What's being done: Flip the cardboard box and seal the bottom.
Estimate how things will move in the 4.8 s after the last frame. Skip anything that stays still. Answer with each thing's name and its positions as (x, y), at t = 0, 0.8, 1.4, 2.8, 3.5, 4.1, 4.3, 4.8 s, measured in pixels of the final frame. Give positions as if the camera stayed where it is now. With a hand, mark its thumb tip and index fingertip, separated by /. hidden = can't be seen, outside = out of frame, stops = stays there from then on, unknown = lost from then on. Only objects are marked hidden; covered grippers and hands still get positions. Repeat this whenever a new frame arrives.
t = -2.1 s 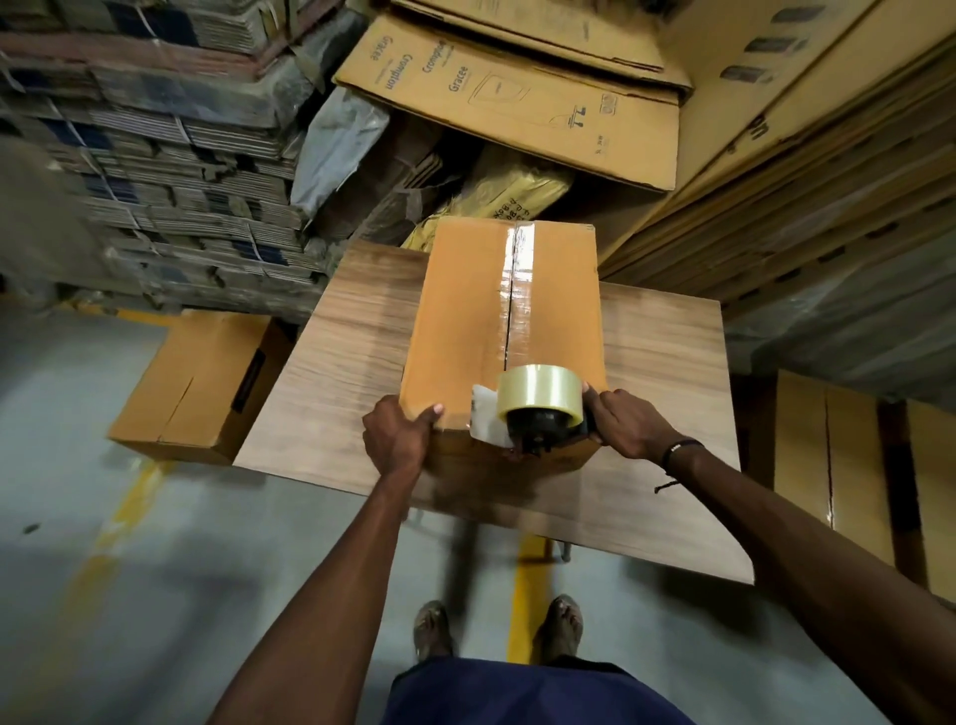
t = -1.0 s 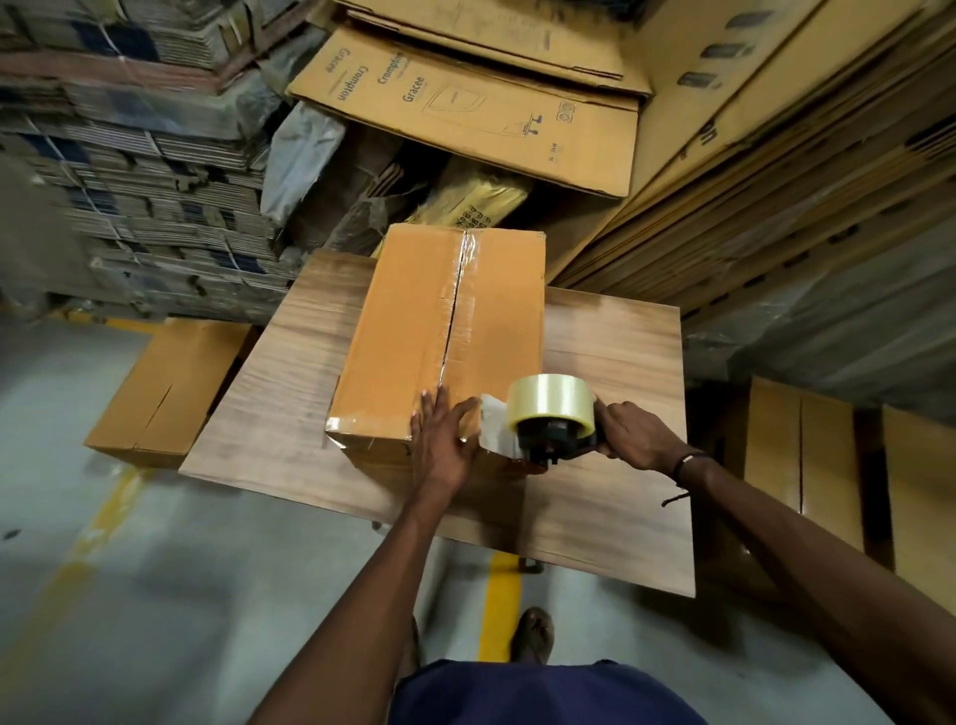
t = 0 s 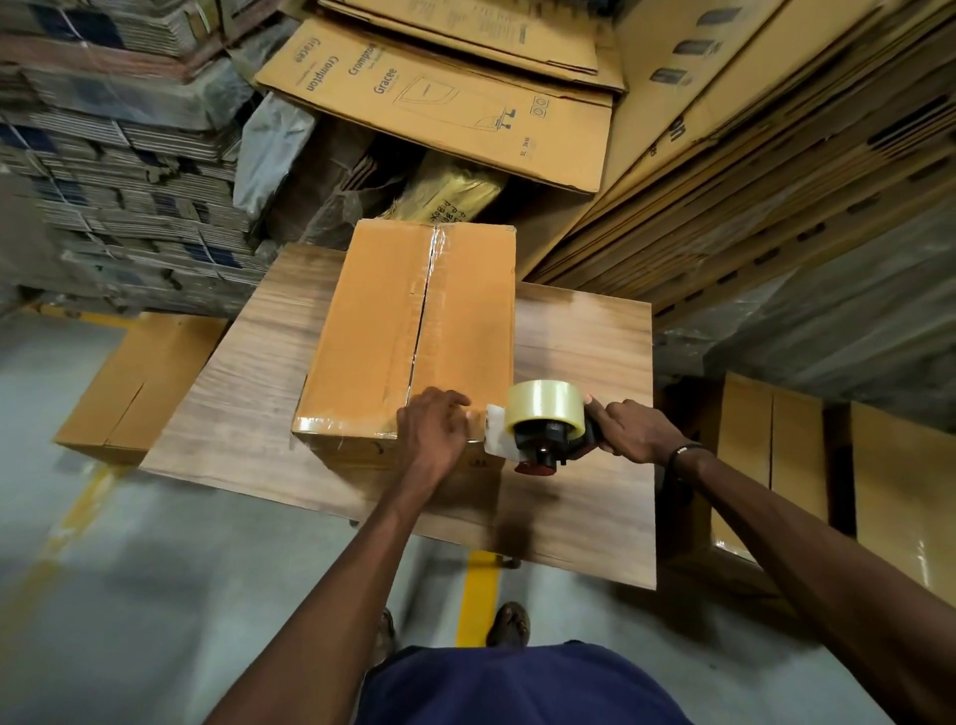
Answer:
left hand: (466, 417)/(466, 408) (509, 392)/(501, 405) (503, 415)/(500, 417) (518, 409)/(508, 412) (516, 416)/(508, 420) (508, 407)/(508, 411) (509, 405)/(511, 408) (510, 400)/(508, 399)
right hand: (585, 397)/(611, 448) (581, 384)/(608, 432) (586, 379)/(618, 424) (582, 392)/(614, 428) (585, 393)/(615, 425) (581, 394)/(608, 434) (577, 388)/(606, 426) (599, 391)/(625, 433)

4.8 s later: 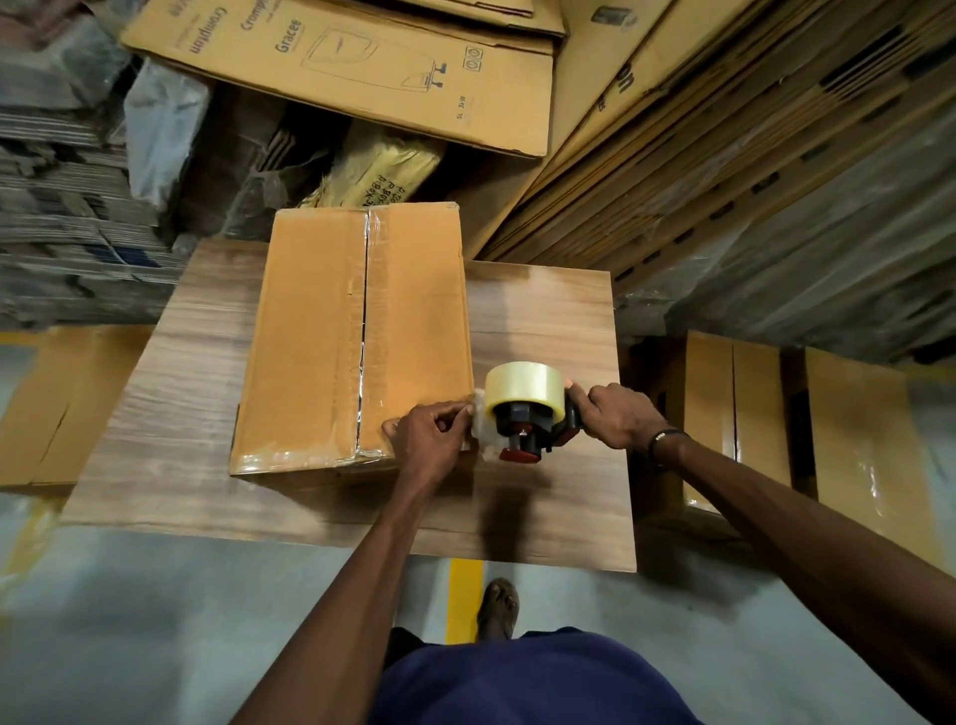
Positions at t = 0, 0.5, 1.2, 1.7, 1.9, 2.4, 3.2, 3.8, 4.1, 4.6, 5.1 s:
red tape dispenser with clear tape roll: (526, 411) (551, 396) (550, 412) stops
left hand: (472, 405)/(470, 403) (474, 404)/(471, 405) (474, 406)/(478, 409) (475, 409)/(478, 408) (465, 412)/(474, 409) (462, 415)/(472, 409) (360, 438)/(371, 431) (351, 471)/(355, 443) (349, 484)/(355, 444) (327, 469)/(349, 439) (267, 477)/(296, 447)
right hand: (566, 384)/(596, 424) (576, 427)/(591, 444) (567, 455)/(577, 466) (537, 439)/(541, 440) (500, 421)/(489, 442) (477, 427)/(474, 438) (409, 422)/(417, 421) (378, 459)/(386, 433) (402, 461)/(391, 440) (418, 464)/(407, 446) (455, 456)/(427, 440)

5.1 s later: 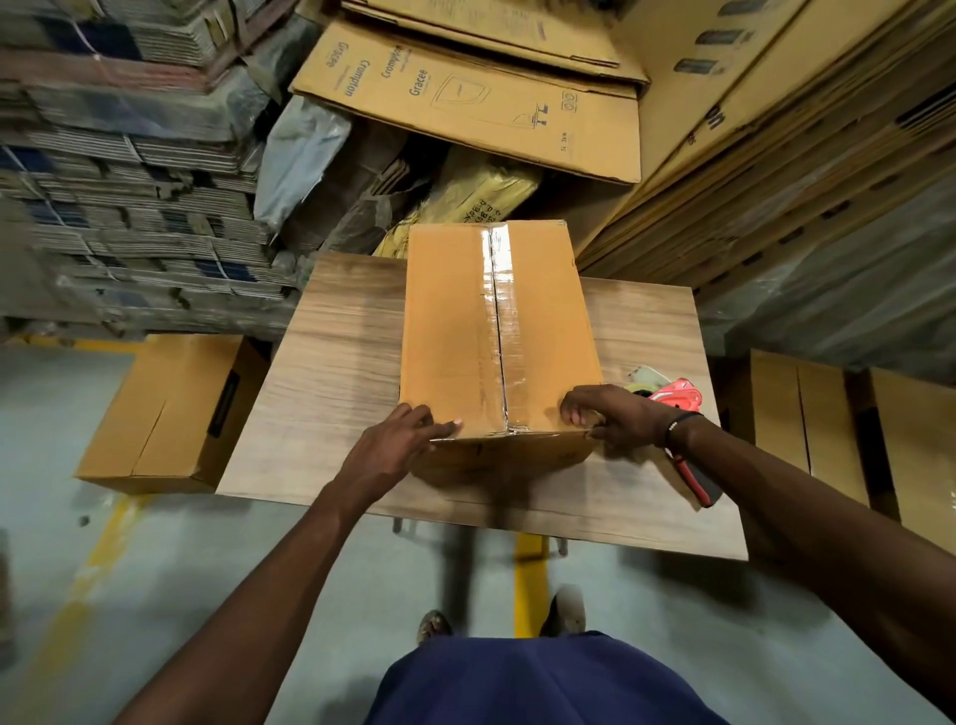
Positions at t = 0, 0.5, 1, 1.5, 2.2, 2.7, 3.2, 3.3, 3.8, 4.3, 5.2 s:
taped brown cardboard box: (497, 336) (497, 336) (497, 336) (497, 336) (497, 336) (497, 336) (497, 335) (497, 335) (499, 341) (503, 350) (499, 360)
left hand: (433, 446)/(459, 419) (399, 447)/(443, 424) (387, 463)/(415, 427) (416, 436)/(413, 414) (449, 457)/(415, 411) (459, 457)/(413, 400) (493, 432)/(393, 401) (485, 432)/(402, 405) (429, 443)/(396, 413) (433, 373)/(408, 372) (437, 313)/(419, 320)
right hand: (593, 435)/(569, 420) (604, 428)/(578, 422) (599, 429)/(573, 418) (605, 435)/(581, 407) (578, 451)/(574, 404) (575, 448)/(573, 405) (519, 423)/(598, 368) (526, 426)/(605, 374) (563, 427)/(593, 400) (566, 369)/(584, 381) (571, 310)/(575, 332)

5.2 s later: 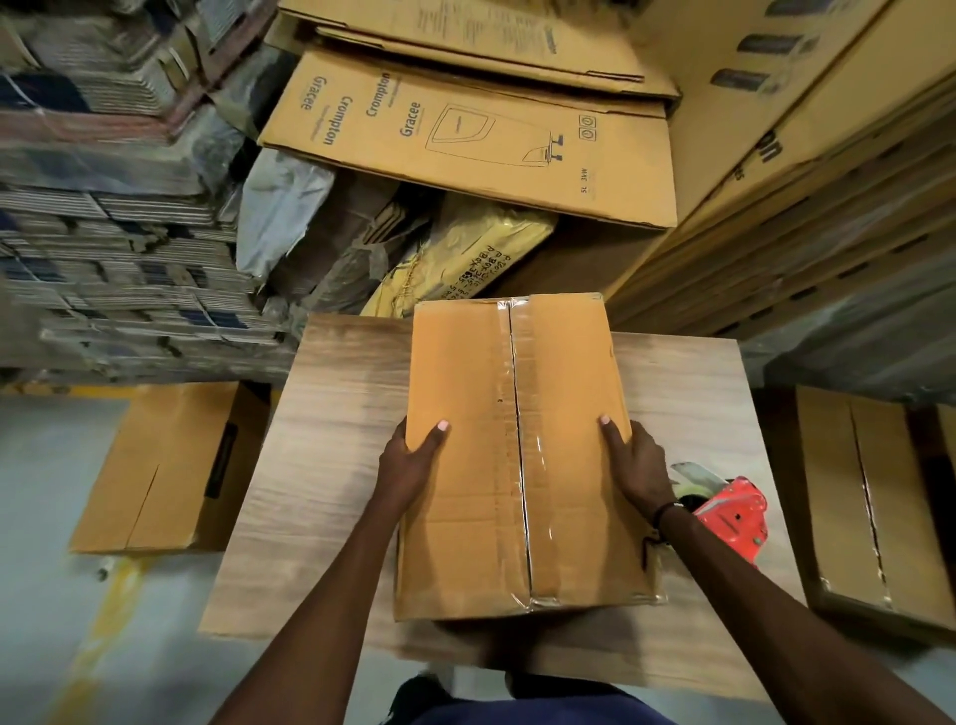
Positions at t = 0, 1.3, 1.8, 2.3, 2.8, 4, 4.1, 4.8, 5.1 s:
taped brown cardboard box: (518, 451) (460, 433) (468, 426) (480, 430) (479, 426) (488, 414) (493, 413) stops
red tape dispenser with clear tape roll: (726, 517) (726, 517) (726, 517) (726, 517) (726, 517) (726, 517) (726, 517) (701, 513) (699, 498)
left hand: (443, 422)/(423, 418) (347, 411)/(311, 372) (363, 483)/(302, 421) (375, 402)/(365, 317) (369, 441)/(344, 391) (439, 498)/(406, 457) (490, 491)/(467, 455) (667, 516)/(672, 512) (653, 507)/(660, 502)
right hand: (607, 413)/(610, 426) (456, 465)/(483, 425) (471, 439)/(521, 418) (441, 470)/(494, 444) (506, 448)/(539, 409) (555, 504)/(572, 456) (604, 501)/(614, 463) (716, 566)/(743, 568) (735, 543)/(755, 551)

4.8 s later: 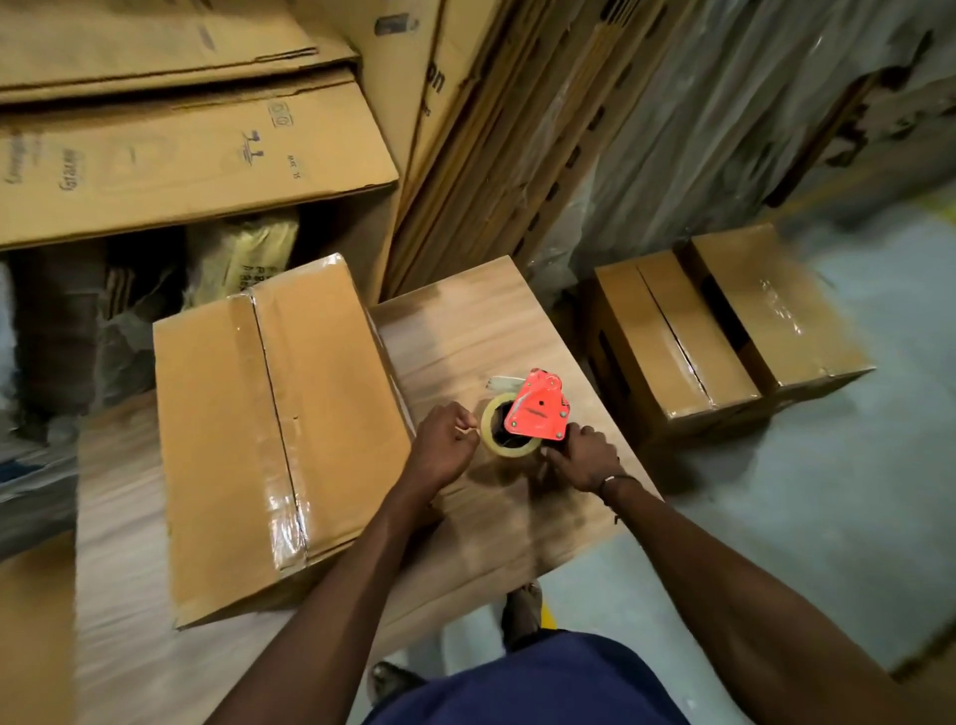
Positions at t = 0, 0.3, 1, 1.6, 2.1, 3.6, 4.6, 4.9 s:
red tape dispenser with clear tape roll: (530, 414) (521, 403) (408, 317) (242, 444) (245, 522) (318, 514) (396, 473) (379, 481)
left hand: (473, 435)/(473, 429) (462, 433)/(464, 426) (377, 384)/(407, 396) (206, 541)/(232, 529) (138, 612)/(156, 613) (199, 621)/(197, 631) (230, 575)/(156, 587) (324, 547)/(241, 526)
right hand: (547, 451)/(572, 441) (549, 425)/(570, 423) (453, 296)/(472, 366) (262, 437)/(310, 496) (254, 511)/(309, 572) (324, 513)/(353, 508) (439, 481)/(434, 441) (412, 463)/(416, 438)

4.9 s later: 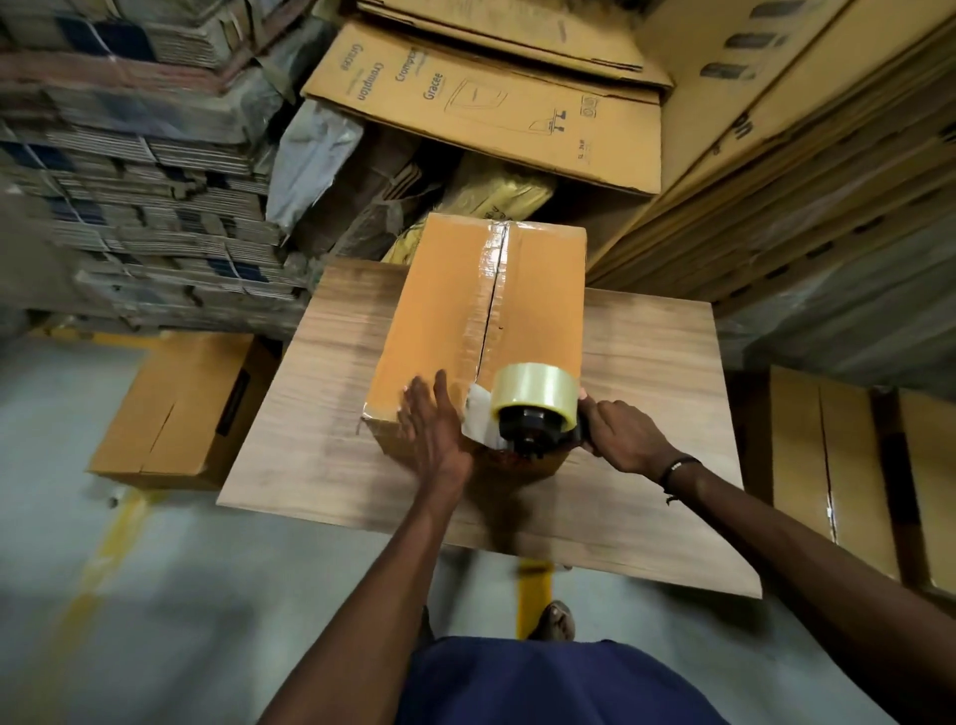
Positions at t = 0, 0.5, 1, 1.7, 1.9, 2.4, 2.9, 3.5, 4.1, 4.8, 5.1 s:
red tape dispenser with clear tape roll: (532, 410) (598, 422) (601, 423) (610, 425) (611, 422) (619, 419) (611, 416) (621, 418) (614, 420) (666, 411) (658, 418)
left hand: (477, 428)/(434, 376) (497, 419)/(456, 382) (559, 450)/(535, 386) (570, 415)/(569, 423) (574, 413)/(573, 418) (579, 412)/(569, 411) (580, 398)/(544, 387) (583, 417)/(576, 416) stops
right hand: (585, 403)/(585, 392) (651, 425)/(654, 392) (656, 411)/(665, 450) (663, 406)/(664, 431) (662, 401)/(668, 432) (678, 399)/(669, 414) (657, 400)/(673, 436) (662, 391)/(686, 434) (662, 399)/(681, 429) (691, 456)/(702, 463) (677, 467)/(688, 474)

